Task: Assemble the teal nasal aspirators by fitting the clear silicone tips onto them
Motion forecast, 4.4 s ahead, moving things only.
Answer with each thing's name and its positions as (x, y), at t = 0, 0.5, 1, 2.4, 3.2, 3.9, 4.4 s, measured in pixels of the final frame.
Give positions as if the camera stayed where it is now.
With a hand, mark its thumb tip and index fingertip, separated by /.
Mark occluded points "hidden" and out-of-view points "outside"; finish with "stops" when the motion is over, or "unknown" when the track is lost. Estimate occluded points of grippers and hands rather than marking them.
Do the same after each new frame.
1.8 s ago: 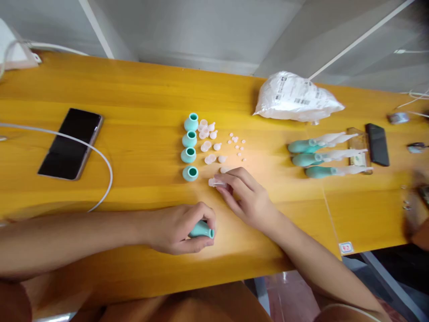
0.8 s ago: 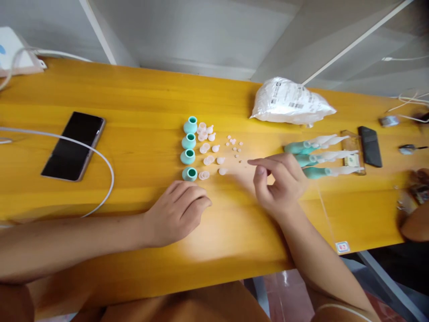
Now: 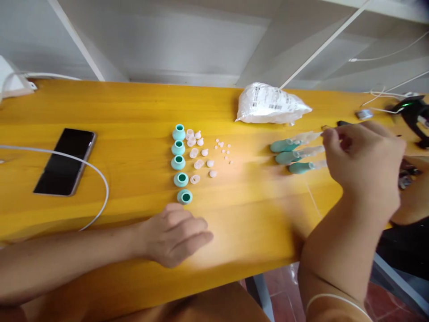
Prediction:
teal aspirator bulb: (286, 158) (287, 165) (207, 241) (207, 236) (206, 237) (186, 239) (187, 246)
clear plastic aspirator chamber: (305, 154) (309, 161) (211, 231) (205, 226) (209, 221) (197, 240) (197, 250)
translucent silicone tip: (318, 150) (324, 159) (214, 225) (204, 219) (209, 213) (210, 239) (206, 251)
left hand: (196, 235)/(208, 238) (196, 250)/(211, 257) (209, 250)/(206, 239) (208, 239)/(204, 236) (208, 241)/(201, 236) (205, 246)/(210, 233) (205, 259)/(205, 246)
right hand: (317, 128)/(324, 138) (314, 156)/(319, 157) (227, 239)/(227, 218) (229, 233)/(234, 242) (231, 199)/(226, 191) (213, 240)/(212, 236) (218, 255)/(209, 249)

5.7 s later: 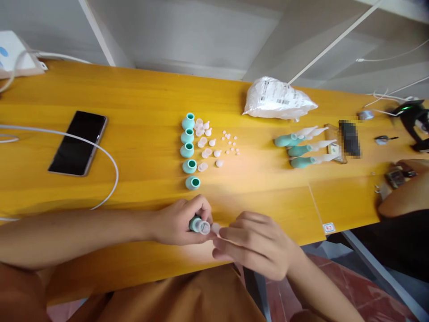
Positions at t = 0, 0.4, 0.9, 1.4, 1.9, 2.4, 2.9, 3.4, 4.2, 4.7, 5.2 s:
teal aspirator bulb: (195, 224) (194, 224) (201, 221) (205, 221) (205, 217) (209, 227) (213, 230) (204, 218) (191, 201) stops
clear plastic aspirator chamber: (204, 227) (203, 227) (212, 222) (225, 219) (224, 218) (234, 214) (246, 210) (208, 180) stops
translucent silicone tip: (216, 229) (215, 224) (225, 176) stops
teal aspirator bulb: (301, 163) (301, 163) (301, 163) (301, 163) (301, 163) (301, 163) (301, 163) (301, 163) (299, 162) (225, 242) (212, 243)
clear plastic aspirator chamber: (318, 159) (318, 159) (318, 159) (318, 159) (318, 159) (318, 159) (318, 159) (318, 159) (319, 159) (243, 232) (225, 227)
translucent silicone tip: (329, 157) (329, 157) (329, 157) (329, 157) (329, 157) (329, 157) (329, 157) (329, 157) (332, 158) (253, 228) (232, 219)
left hand: (215, 239)/(200, 220) (216, 243)/(200, 219) (202, 233)/(208, 221) (217, 237)/(215, 216) (210, 224)/(213, 216) (213, 238)/(219, 222) (214, 234)/(224, 236) (203, 220)/(206, 219) (217, 264)/(211, 264) (225, 251)/(222, 241) (225, 239)/(215, 242)
right hand: (221, 252)/(210, 245) (229, 234)/(211, 228) (224, 178)/(224, 173) (224, 224)/(223, 220) (227, 218)/(223, 219) (224, 227)/(219, 227) (253, 204)/(250, 205) (207, 181)/(209, 183) (323, 152)/(332, 155) (258, 218)/(256, 218) (234, 234)/(229, 225)

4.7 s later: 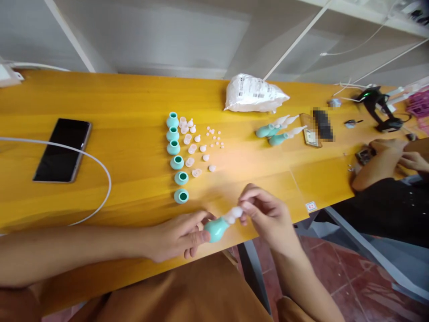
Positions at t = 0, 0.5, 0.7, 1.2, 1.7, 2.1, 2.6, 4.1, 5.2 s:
teal aspirator bulb: (216, 230) (204, 232) (204, 233) (200, 236) (197, 240) (191, 234) (189, 233) (191, 230) (201, 238)
clear plastic aspirator chamber: (230, 217) (214, 216) (215, 216) (211, 219) (209, 223) (206, 233) (202, 233) (205, 228) (215, 240)
translucent silicone tip: (237, 212) (219, 207) (220, 208) (217, 209) (213, 216) (217, 224) (209, 238) (209, 240) (216, 188)
left hand: (214, 236)/(214, 230) (214, 225)/(207, 231) (215, 226)/(207, 233) (212, 228)/(203, 235) (214, 241)/(208, 239) (205, 243)/(208, 232) (213, 247)/(209, 234) (214, 247)/(207, 231) (211, 248)/(215, 241)
right hand: (241, 202)/(240, 203) (224, 221)/(216, 212) (223, 225)/(216, 221) (219, 149)/(217, 152) (214, 210)/(214, 228) (221, 222)/(214, 220) (215, 237)/(215, 229) (212, 263)/(212, 240) (219, 190)/(215, 186)

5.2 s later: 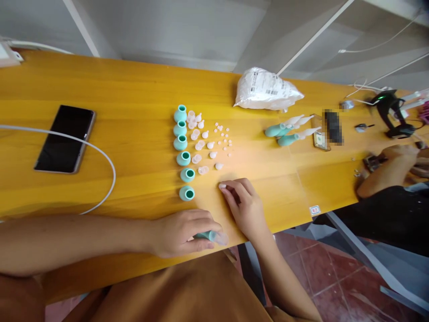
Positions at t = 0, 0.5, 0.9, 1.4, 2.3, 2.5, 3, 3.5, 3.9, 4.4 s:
teal aspirator bulb: (206, 236) (200, 231) (207, 241) (208, 248) (157, 143) (145, 119) (148, 113) stops
clear plastic aspirator chamber: (221, 239) (220, 234) (224, 243) (218, 192) (207, 185) stops
teal aspirator bulb: (287, 140) (287, 140) (287, 140) (287, 140) (287, 140) (287, 140) (287, 138) (216, 231) (199, 227) (196, 236)
clear plastic aspirator chamber: (302, 135) (302, 135) (302, 135) (302, 135) (302, 135) (301, 134) (301, 133) (239, 219) (215, 220) (210, 237)
translucent silicone tip: (311, 131) (311, 131) (311, 131) (311, 131) (311, 131) (311, 131) (311, 129) (255, 215) (228, 217) (273, 164)
left hand: (216, 246)/(220, 239) (216, 242)/(205, 229) (214, 256)/(208, 248) (214, 257)/(218, 253) unknown
right hand: (225, 188)/(221, 184) (214, 244)/(214, 229) (228, 243)/(221, 243) (218, 196)/(217, 192) (254, 168)/(253, 159) (297, 135)/(299, 127) (300, 129)/(303, 132) (240, 218)/(234, 209) (231, 203)/(217, 213) (278, 158)/(256, 158)

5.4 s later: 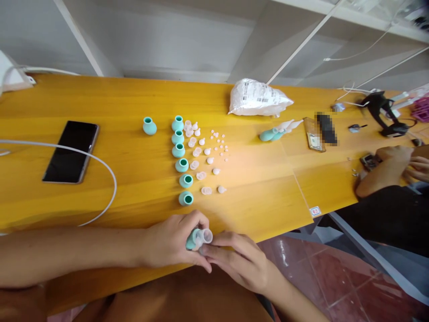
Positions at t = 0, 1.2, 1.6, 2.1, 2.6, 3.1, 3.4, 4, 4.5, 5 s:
teal aspirator bulb: (193, 240) (191, 248) (191, 239) (188, 228) (191, 239) (199, 238) (200, 241) (202, 238) (189, 239) (188, 243)
clear plastic aspirator chamber: (205, 236) (202, 245) (198, 231) (193, 213) (197, 221) (211, 228) (219, 236) (229, 231) (209, 238) (206, 242)
translucent silicone tip: (204, 250) (203, 255) (203, 249) (200, 237) (222, 236) (234, 168) stops
left hand: (219, 273)/(200, 237) (215, 279)/(203, 247) (218, 273)/(200, 238) (217, 254)/(194, 230) (217, 274)/(201, 240) (211, 250)/(214, 238) (214, 258)/(208, 237) (206, 251)/(209, 239) (213, 251)/(211, 240) (213, 253)/(205, 245)
right hand: (213, 262)/(201, 251) (234, 155)/(225, 151) (246, 164)/(238, 163) (214, 257)/(196, 253) (241, 245)/(227, 239) (246, 175)/(235, 165) (218, 239)/(209, 232) (233, 217)/(224, 229) (232, 241)/(216, 223) (221, 247)/(216, 243)

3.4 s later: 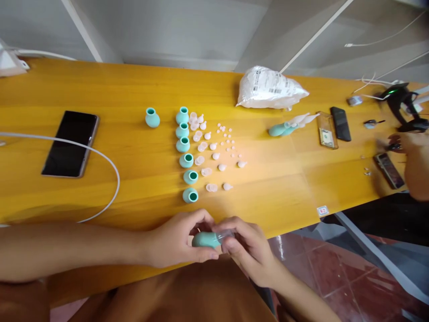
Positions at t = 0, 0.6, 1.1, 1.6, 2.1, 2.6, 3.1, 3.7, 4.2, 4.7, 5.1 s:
teal aspirator bulb: (205, 240) (207, 237) (194, 238) (193, 242) (196, 248) (194, 239) (194, 240) (192, 241) (195, 236) (194, 255) (196, 244)
clear plastic aspirator chamber: (225, 236) (237, 231) (215, 238) (212, 243) (214, 248) (212, 239) (213, 240) (211, 241) (215, 234) (215, 205) (217, 204)
left hand: (220, 258)/(212, 235) (211, 249)/(214, 238) (219, 251)/(217, 240) (218, 253)/(210, 244) (213, 254)/(211, 249) (214, 247)/(206, 239) (210, 251)/(205, 241) (216, 258)/(209, 240) (220, 262)/(212, 231) (212, 277)/(202, 254) (216, 272)/(203, 242)
right hand: (224, 239)/(214, 231) (241, 216)/(230, 228) (240, 242)/(223, 222) (227, 246)/(222, 243) (221, 257)/(224, 255) (225, 245)/(222, 245) (240, 149)/(239, 153) (225, 259)/(218, 248) (222, 243)/(217, 233) (220, 214)/(210, 201) (246, 219)/(238, 213)

